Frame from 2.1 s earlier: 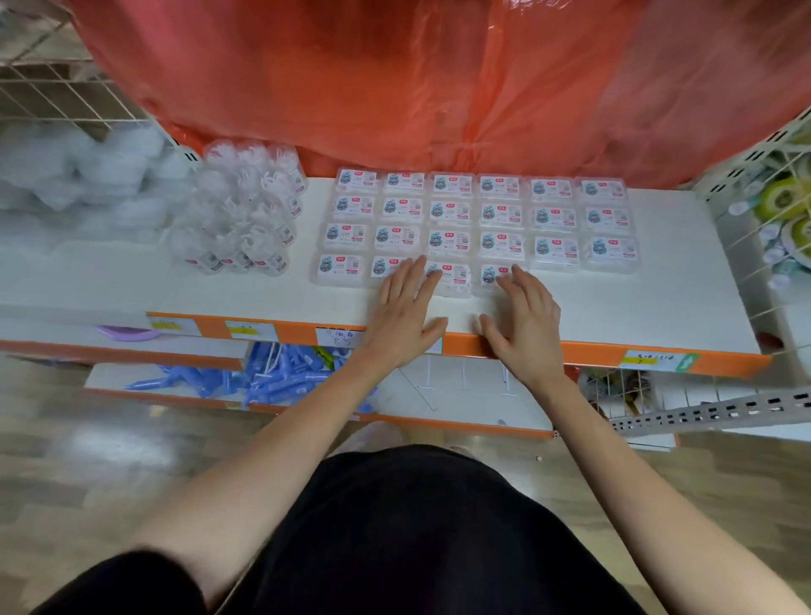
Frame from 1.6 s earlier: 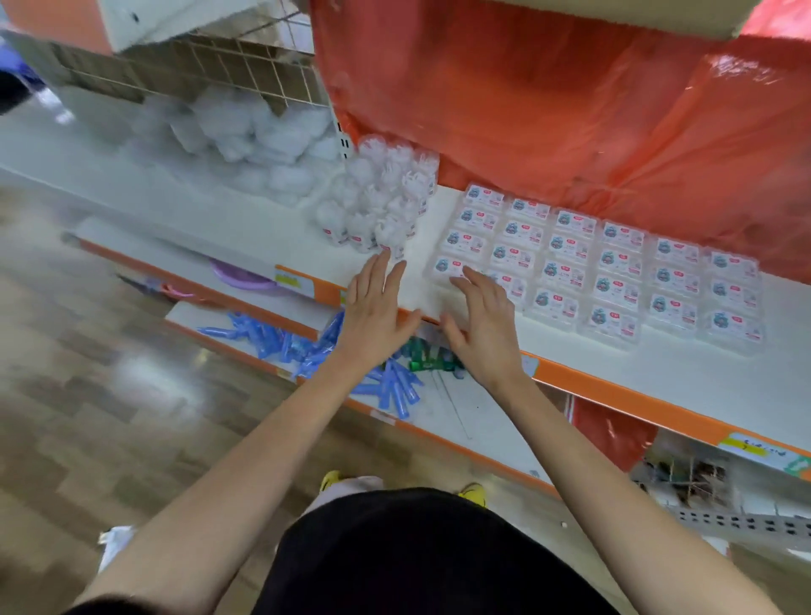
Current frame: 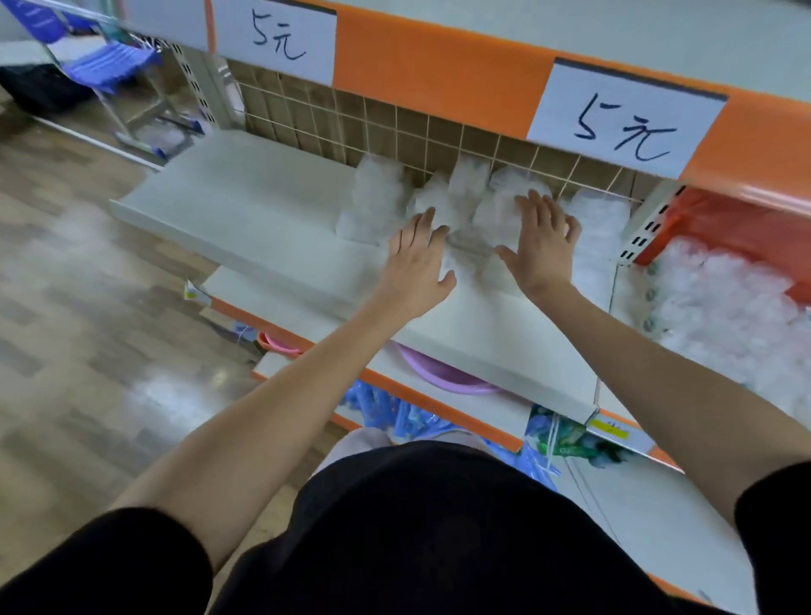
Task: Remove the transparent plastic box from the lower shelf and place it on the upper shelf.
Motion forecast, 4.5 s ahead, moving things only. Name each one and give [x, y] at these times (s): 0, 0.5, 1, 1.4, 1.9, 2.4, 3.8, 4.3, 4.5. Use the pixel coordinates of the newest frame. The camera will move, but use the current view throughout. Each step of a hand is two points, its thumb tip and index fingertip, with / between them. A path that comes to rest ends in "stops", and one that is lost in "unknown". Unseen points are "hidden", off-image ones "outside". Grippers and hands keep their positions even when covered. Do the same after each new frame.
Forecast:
clear plastic floss box with label: hidden hidden [500, 218] [481, 224] [468, 274] [634, 378] outside outside outside
clear plastic floss box with label: hidden hidden [533, 227] [543, 247] [555, 310] [749, 418] outside outside outside
left hand: [451, 266]/[441, 225] [485, 226]/[488, 192] [491, 227]/[491, 205] [456, 231]/[470, 194] [447, 287]/[459, 244] [615, 397]/[629, 345] outside outside outside
right hand: [502, 247]/[521, 201] [512, 237]/[517, 206] [510, 238]/[521, 211] [529, 262]/[549, 232] [539, 325]/[567, 293] [727, 438]/[767, 400] outside outside outside

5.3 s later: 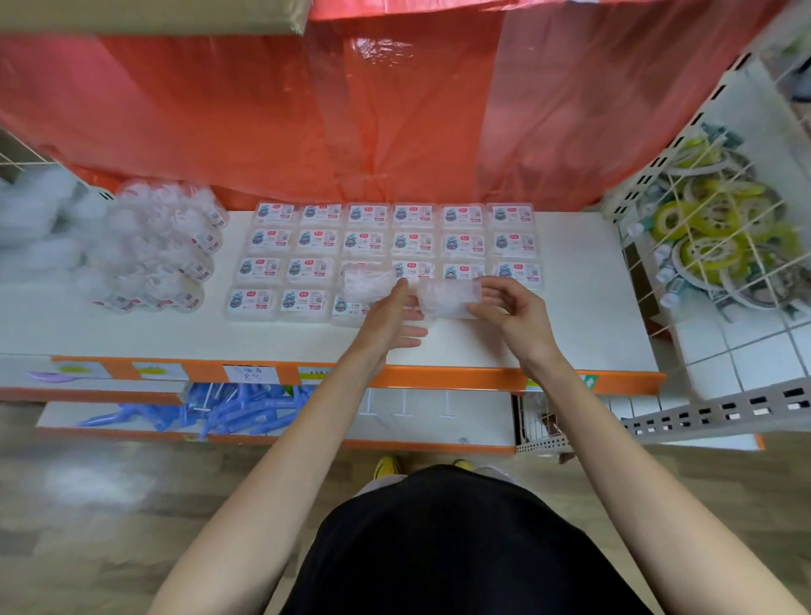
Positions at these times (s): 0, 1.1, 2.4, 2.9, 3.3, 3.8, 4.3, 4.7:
clear plastic floss box with label: [367, 283] [367, 283] [367, 283] [367, 283] [367, 283] [370, 285] [407, 288] [428, 289]
clear plastic floss box with label: [449, 298] [449, 298] [473, 314] [468, 312] stops
left hand: [405, 279]/[424, 303] [433, 295]/[424, 284] [415, 346]/[419, 323] [411, 350]/[420, 321] [404, 323]/[408, 301] [368, 300]/[351, 261] [406, 306]/[386, 261] [425, 301]/[403, 258]
right hand: [468, 308]/[475, 284] [461, 300]/[471, 284] [461, 333]/[486, 302] [463, 332]/[479, 301] [458, 336]/[479, 303] [455, 312]/[454, 296] [442, 271]/[450, 268] [455, 286]/[457, 276]

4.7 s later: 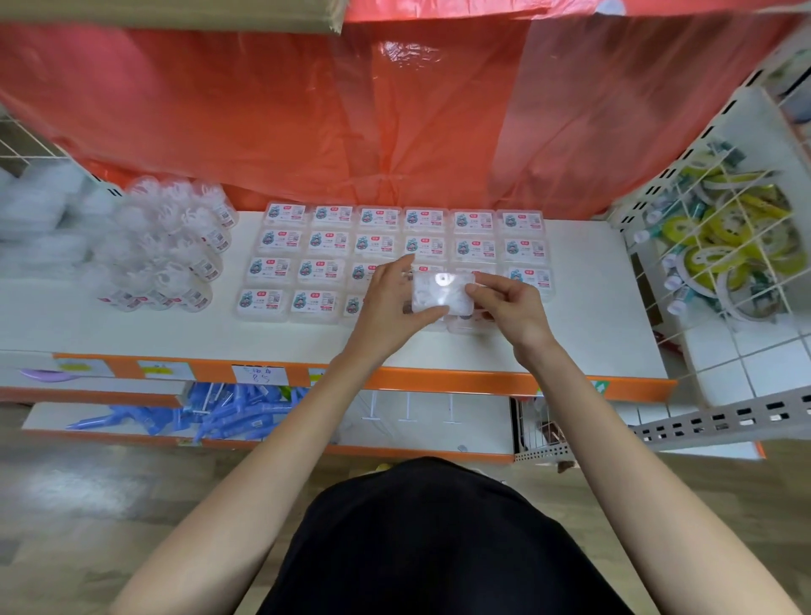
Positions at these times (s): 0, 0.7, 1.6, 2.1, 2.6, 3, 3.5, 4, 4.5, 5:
clear plastic floss box with label: [442, 292] [448, 288] [451, 285] [473, 302] [521, 291] [533, 311] [537, 321] [535, 316] [541, 317] hidden
left hand: [441, 302]/[419, 260] [422, 292]/[421, 274] [441, 284]/[434, 271] [456, 279]/[470, 276] [467, 324]/[473, 292] [470, 341]/[469, 304] [466, 341]/[469, 303] [467, 339]/[468, 302] [360, 323]/[335, 281] [100, 395]/[59, 364]
right hand: [470, 289]/[471, 279] [485, 307]/[476, 281] [451, 304]/[471, 276] [460, 326]/[470, 280] [506, 314]/[525, 279] [516, 328]/[540, 299] [521, 338]/[545, 310] [514, 336]/[539, 306] [396, 309]/[404, 273] [122, 349]/[119, 302]

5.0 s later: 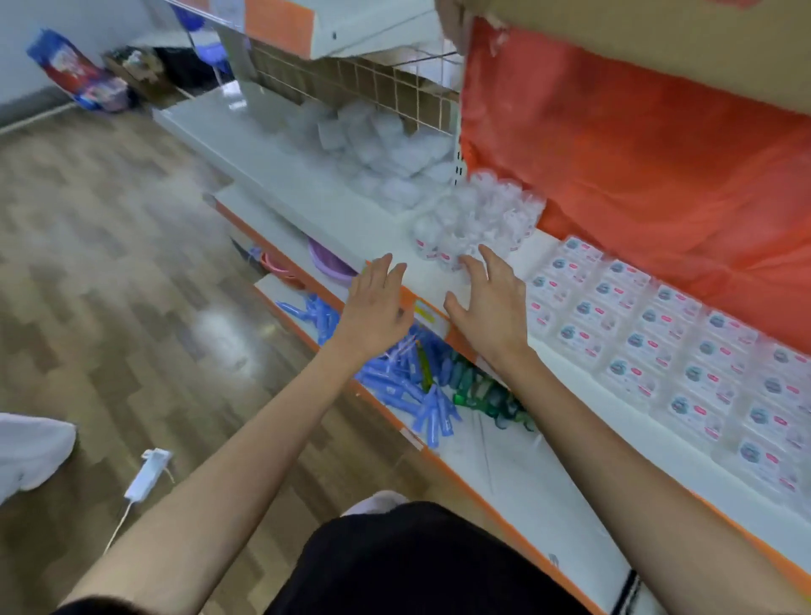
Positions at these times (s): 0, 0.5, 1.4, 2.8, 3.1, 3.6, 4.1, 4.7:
clear plastic floss box with label: hidden hidden [281, 149] [277, 151] [266, 148] [306, 169] [397, 238] [526, 271]
clear plastic floss box with label: hidden hidden [317, 160] [303, 160] [293, 155] [334, 187] [436, 260] [577, 317]
left hand: [411, 312]/[397, 275] [278, 261]/[267, 225] [284, 163]/[291, 138] [271, 162]/[288, 141] [260, 156]/[279, 136] [298, 182]/[320, 157] [387, 256]/[412, 226] [515, 287]/[545, 255]
right hand: [451, 291]/[465, 256] [308, 233]/[322, 202] [307, 169]/[326, 152] [292, 161]/[314, 151] [281, 154]/[305, 146] [319, 191]/[347, 178] [416, 260]/[450, 249] [551, 316]/[595, 311]

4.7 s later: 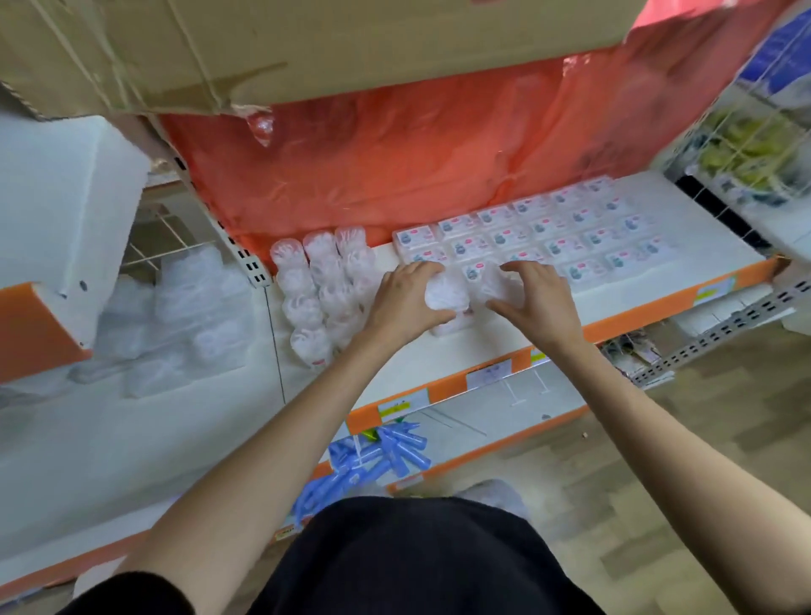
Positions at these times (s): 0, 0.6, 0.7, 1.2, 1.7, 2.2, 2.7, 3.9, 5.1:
clear plastic floss box with label: [445, 292] [471, 296] [473, 301] [484, 311] [476, 309] [472, 313] [472, 324] [473, 344] [475, 342]
clear plastic floss box with label: [501, 285] [507, 269] [508, 270] [520, 269] stops
left hand: [455, 311]/[441, 267] [488, 308]/[458, 274] [490, 314]/[459, 281] [502, 322]/[471, 289] [431, 302]/[449, 322] [453, 321]/[444, 305] [442, 319]/[432, 316] [440, 367]/[422, 352] [442, 367]/[422, 353]
right hand: [489, 302]/[505, 270] [506, 282]/[509, 255] [507, 286]/[509, 257] [489, 301]/[490, 297] [494, 313]/[490, 292] [500, 315]/[485, 292] [484, 317]/[479, 302] [478, 361]/[474, 333] [509, 306]/[507, 299]

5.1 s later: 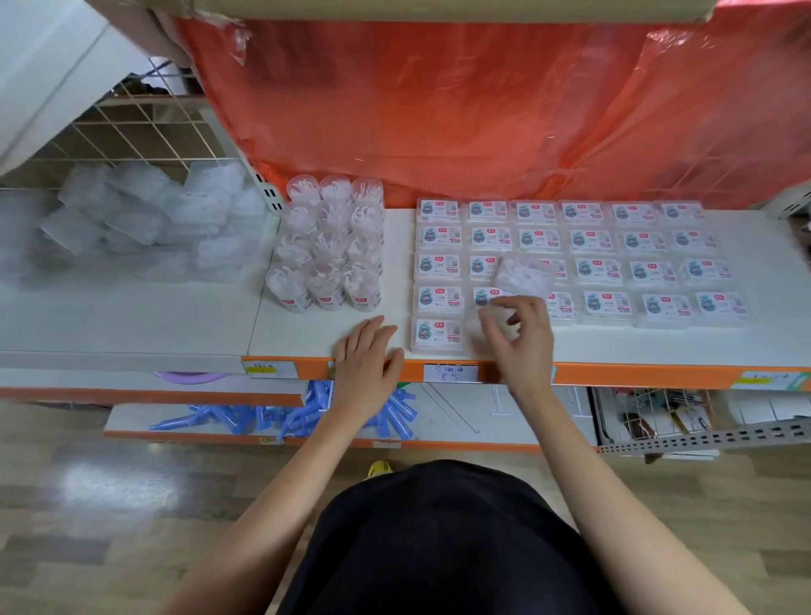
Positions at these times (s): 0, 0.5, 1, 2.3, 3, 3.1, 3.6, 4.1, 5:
clear plastic floss box with label: [525, 278] [524, 276] [480, 304] [466, 301] [475, 298] [476, 298] [482, 314] [500, 340] [498, 335]
left hand: [399, 349]/[392, 329] [431, 305]/[431, 288] [455, 286]/[453, 283] [444, 310]/[449, 279] [462, 294]/[459, 284] [457, 292]/[460, 284] [450, 289]/[458, 283] [454, 350]/[446, 317] [438, 350]/[426, 309]
right hand: [485, 312]/[491, 304] [519, 295]/[535, 265] [477, 325]/[491, 277] [496, 297]/[496, 282] [475, 315]/[495, 290] [474, 317]/[507, 277] [486, 336]/[499, 303] [503, 363]/[510, 332] [486, 347]/[481, 326]

